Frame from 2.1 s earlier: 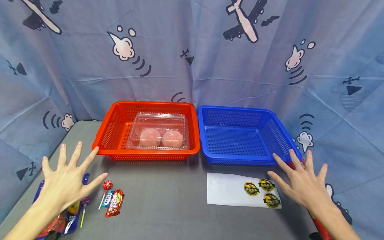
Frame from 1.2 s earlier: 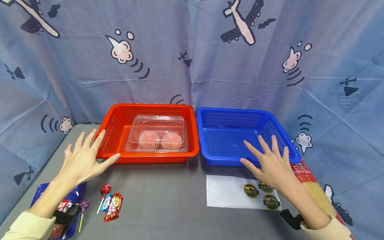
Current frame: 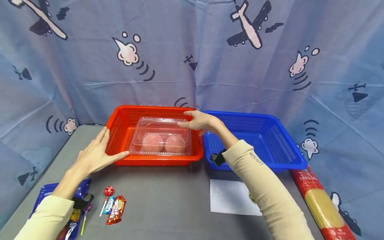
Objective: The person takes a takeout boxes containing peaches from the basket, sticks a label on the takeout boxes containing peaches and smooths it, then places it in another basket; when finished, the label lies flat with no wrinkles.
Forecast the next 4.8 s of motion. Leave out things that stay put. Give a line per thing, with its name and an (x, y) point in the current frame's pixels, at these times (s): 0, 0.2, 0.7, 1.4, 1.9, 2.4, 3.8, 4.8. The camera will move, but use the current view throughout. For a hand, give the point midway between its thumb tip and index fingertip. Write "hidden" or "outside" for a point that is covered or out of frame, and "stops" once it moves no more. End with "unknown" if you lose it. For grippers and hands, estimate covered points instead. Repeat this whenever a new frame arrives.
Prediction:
clear plastic takeout box of peaches: (161, 137) (161, 137) (154, 136) (154, 136) (151, 133) (148, 133) (172, 142) (176, 202)
right hand: (188, 119) (184, 121) (181, 128) (181, 142) (178, 135) (175, 131) (215, 143) (216, 198)

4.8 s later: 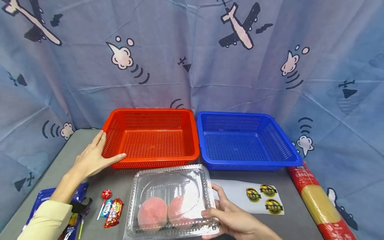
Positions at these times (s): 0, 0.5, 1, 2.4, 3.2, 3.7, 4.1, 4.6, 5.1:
clear plastic takeout box of peaches: (171, 201) (169, 198) (163, 195) stops
left hand: (122, 142) (122, 142) (121, 141) (153, 180) (156, 190) stops
right hand: (211, 197) (208, 197) (202, 195) (249, 189) (251, 197) stops

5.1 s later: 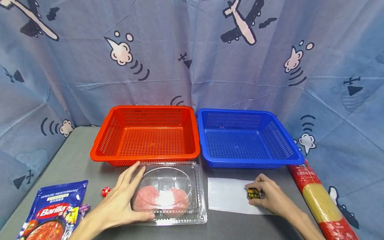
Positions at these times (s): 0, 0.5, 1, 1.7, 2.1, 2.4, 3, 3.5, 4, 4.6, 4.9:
round black and yellow label sticker: (253, 193) (248, 191) (230, 187) (186, 179) (167, 178) (161, 179) stops
right hand: (252, 196) (248, 195) (231, 194) (190, 188) (172, 186) (167, 187) (165, 191) (167, 183) (164, 184) stops

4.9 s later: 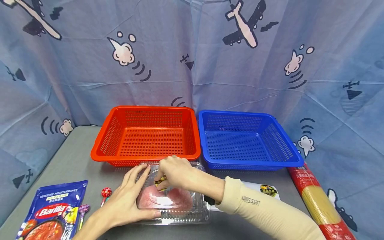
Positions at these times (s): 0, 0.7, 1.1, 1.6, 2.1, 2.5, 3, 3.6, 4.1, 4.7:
right hand: (163, 185) (168, 183) (172, 182) (175, 183) (177, 184) (185, 192) (177, 182) (170, 182) (171, 190) (175, 192)

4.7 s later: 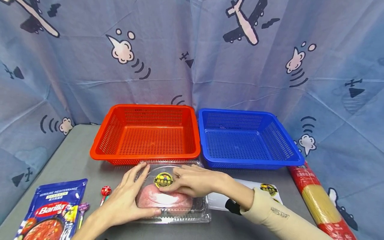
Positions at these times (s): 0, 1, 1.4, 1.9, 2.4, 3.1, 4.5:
clear plastic takeout box of peaches: (168, 191) (168, 191) (168, 191) (168, 191) (169, 193) (200, 193) (246, 134)
round black and yellow label sticker: (163, 181) (164, 180) (164, 180) (163, 181) (165, 183) (192, 180) (243, 126)
left hand: (162, 186) (145, 173) (146, 178) (146, 179) (148, 181) (170, 175) (226, 126)
right hand: (174, 191) (270, 144) (290, 148) (293, 150) stops

